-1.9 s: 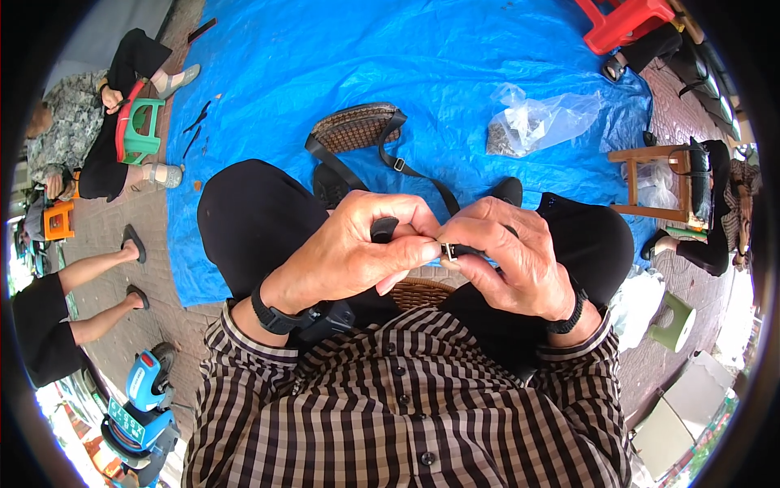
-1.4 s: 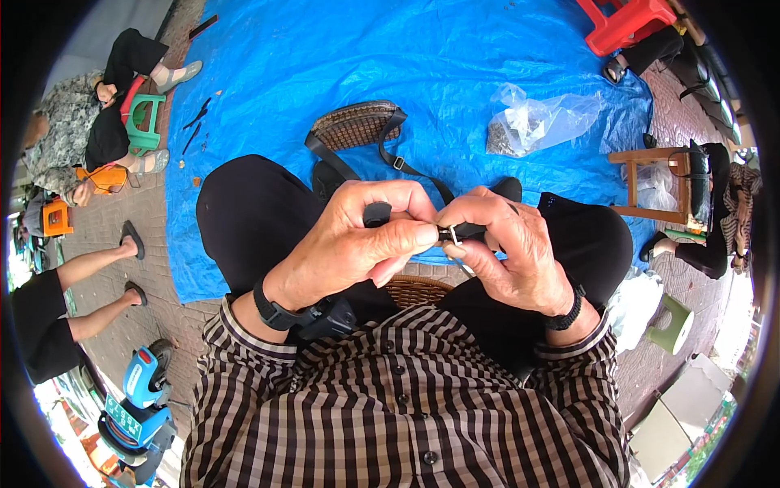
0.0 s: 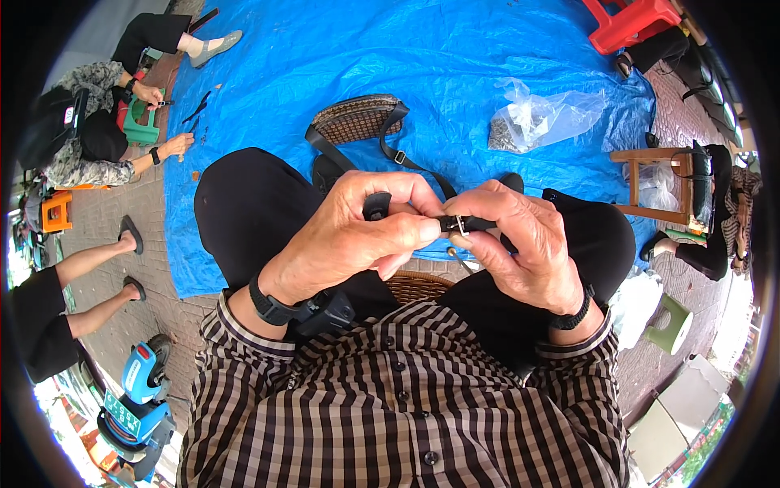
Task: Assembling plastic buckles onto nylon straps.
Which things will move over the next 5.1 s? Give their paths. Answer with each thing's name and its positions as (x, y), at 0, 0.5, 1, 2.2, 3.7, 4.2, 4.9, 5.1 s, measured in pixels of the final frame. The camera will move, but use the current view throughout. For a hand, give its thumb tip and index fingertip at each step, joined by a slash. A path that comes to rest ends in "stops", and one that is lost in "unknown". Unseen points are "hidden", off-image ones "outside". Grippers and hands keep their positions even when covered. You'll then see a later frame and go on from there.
black strap with metal buckles: (457, 223) (457, 233) (456, 239) (457, 231) (451, 226) (446, 219) (456, 227) (457, 228)
left hand: (440, 225)/(432, 234) (440, 231)/(431, 243) (438, 245)/(430, 251) (445, 232)/(439, 242) (440, 226)/(433, 232) (438, 224)/(433, 231) (440, 222)/(426, 239) (434, 221)/(422, 243)
right hand: (460, 243)/(458, 211) (457, 250)/(456, 219) (456, 258)/(456, 224) (460, 230)/(456, 219) (457, 240)/(452, 215) (451, 225)/(450, 213) (446, 250)/(453, 217) (449, 250)/(450, 219)

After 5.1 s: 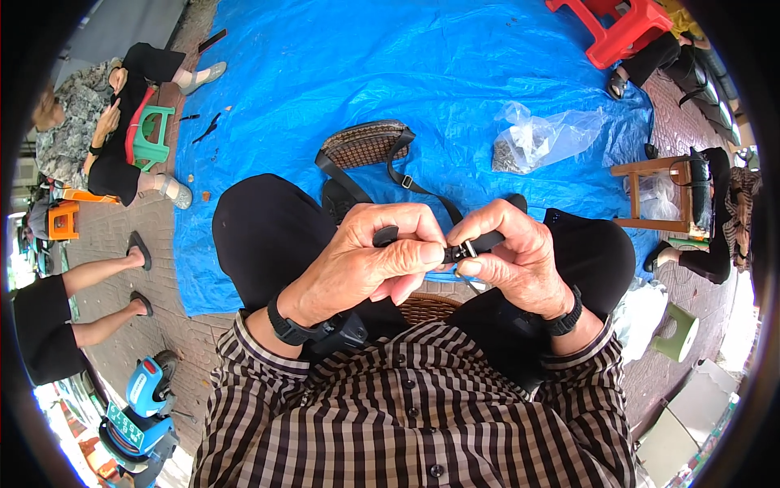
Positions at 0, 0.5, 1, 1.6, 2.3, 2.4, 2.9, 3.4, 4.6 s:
black strap with metal buckles: (463, 250) (462, 254) (459, 258) (451, 260) (445, 250) (444, 249) (445, 248) (452, 225) (451, 231)
left hand: (443, 244)/(431, 264) (441, 250)/(430, 264) (443, 256)/(431, 268) (435, 258)/(424, 267) (433, 251)/(423, 258) (436, 249)/(426, 258) (441, 242)/(431, 260) (438, 220)/(438, 234) (440, 228)/(434, 240)
right hand: (457, 271)/(456, 242) (456, 274)/(464, 246) (462, 270)/(462, 250) (457, 271)/(457, 249) (454, 253)/(457, 248) (451, 251)/(456, 246) (450, 244)/(454, 240) (467, 220)/(458, 218) (451, 242)/(452, 223)

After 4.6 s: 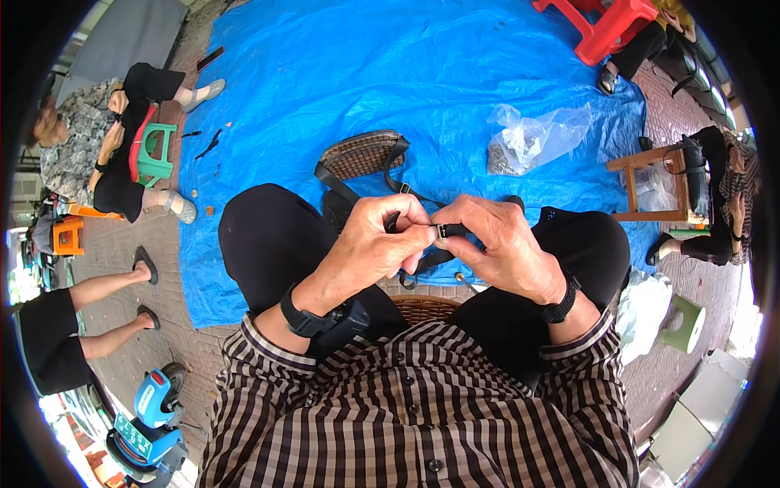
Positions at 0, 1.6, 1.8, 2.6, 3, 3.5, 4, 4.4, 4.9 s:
black strap with metal buckles: (442, 231) (437, 205) (425, 187) (444, 189) (437, 181) (428, 176) (423, 172) (428, 182) (445, 201)
left hand: (431, 229)/(426, 240) (425, 206)/(423, 219) (410, 190)/(412, 201) (419, 197)/(427, 198) (424, 195)/(428, 190) (423, 193)/(432, 191) (418, 188)/(420, 194) (421, 197)/(419, 199) (440, 216)/(445, 218)
right hand: (444, 241)/(443, 223) (466, 184)/(458, 176) (487, 168)/(478, 159) (441, 212)/(444, 214) (441, 200)/(425, 208) (435, 207)/(422, 163) (423, 220)/(411, 194) (456, 185)/(438, 183) (458, 177)/(453, 192)

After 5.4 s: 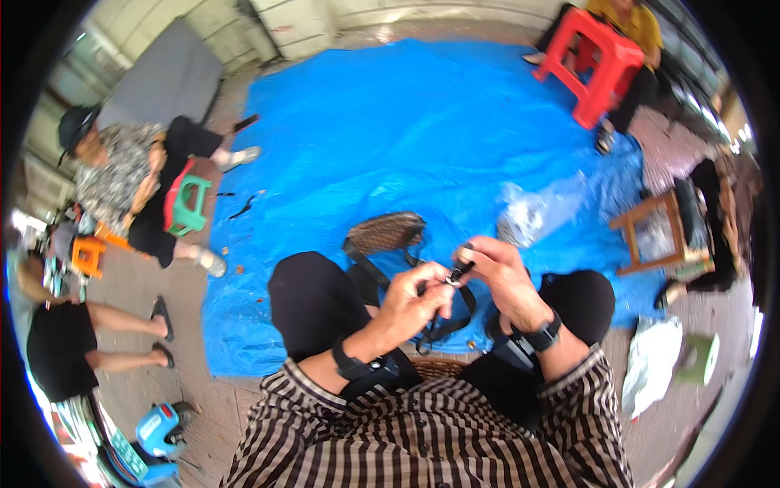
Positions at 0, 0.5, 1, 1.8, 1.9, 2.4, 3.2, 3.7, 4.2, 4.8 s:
black strap with metal buckles: (456, 274) (465, 257) (482, 262) (444, 261) (449, 263) (447, 265) (453, 271) (453, 278) (450, 286) (459, 304)
left hand: (454, 288)/(459, 285) (459, 267)/(458, 272) (466, 267)/(470, 270) (443, 273)/(443, 275) (446, 276)/(442, 280) (442, 274)/(442, 275) (450, 281)/(448, 280) (459, 290)/(449, 291) (450, 301)/(442, 293) (457, 319)/(454, 310)
right hand: (468, 253)/(462, 259) (482, 251)/(477, 252) (499, 251)/(490, 255) (468, 263)/(462, 273) (472, 261)/(465, 263) (468, 265)/(461, 271) (466, 264)/(465, 264) (464, 269)/(454, 262) (457, 298)/(452, 279) (466, 287)/(464, 291)

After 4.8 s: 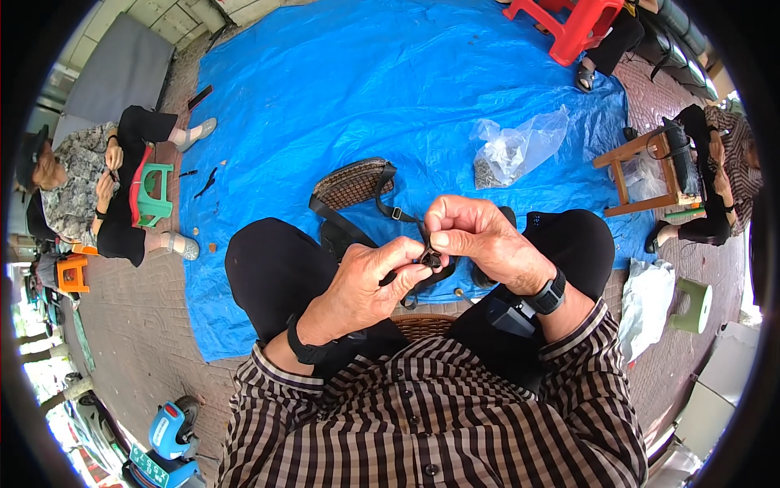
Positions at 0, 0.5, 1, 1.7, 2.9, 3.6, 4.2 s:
black strap with metal buckles: (430, 257) (427, 240) (427, 239) (425, 222) (389, 259) (404, 238) (416, 213)
left hand: (430, 275)/(425, 265) (426, 254)/(429, 253) (429, 249)/(432, 254) (421, 242)/(418, 253) (366, 198)/(389, 175) (396, 202)/(416, 183) (414, 222)/(427, 224)
right hand: (436, 237)/(435, 242) (466, 187)/(451, 192) (430, 221)/(427, 227) (425, 229)/(438, 224) (424, 211)/(414, 220) (415, 216)/(408, 219) (432, 197)/(427, 202)

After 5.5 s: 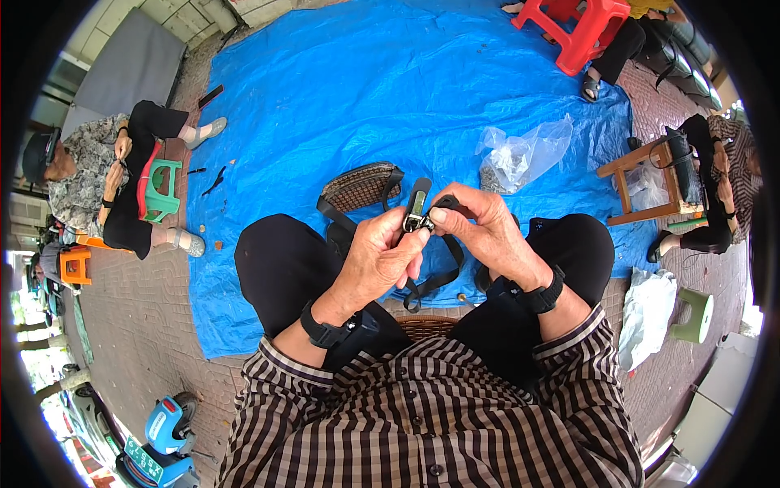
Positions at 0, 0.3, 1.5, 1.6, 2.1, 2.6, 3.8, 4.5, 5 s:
black strap with metal buckles: (416, 223) (417, 227) (420, 236) (425, 237) (440, 229) (448, 216) (433, 228) (409, 247) (412, 244)
left hand: (427, 230)/(427, 238) (430, 236)/(431, 242) (430, 245)/(437, 244) (435, 247)/(442, 244) (443, 240)/(445, 246) (449, 231)/(457, 235) (439, 242)/(453, 246) (410, 254)/(416, 255) (418, 261)/(417, 261)
right hand: (434, 213)/(433, 218) (433, 219)/(434, 222) (440, 242)/(438, 232) (445, 243)/(442, 233) (451, 236)/(449, 228) (457, 209)/(458, 214) (448, 218)/(446, 229) (410, 237)/(418, 240) (402, 221)/(417, 234)

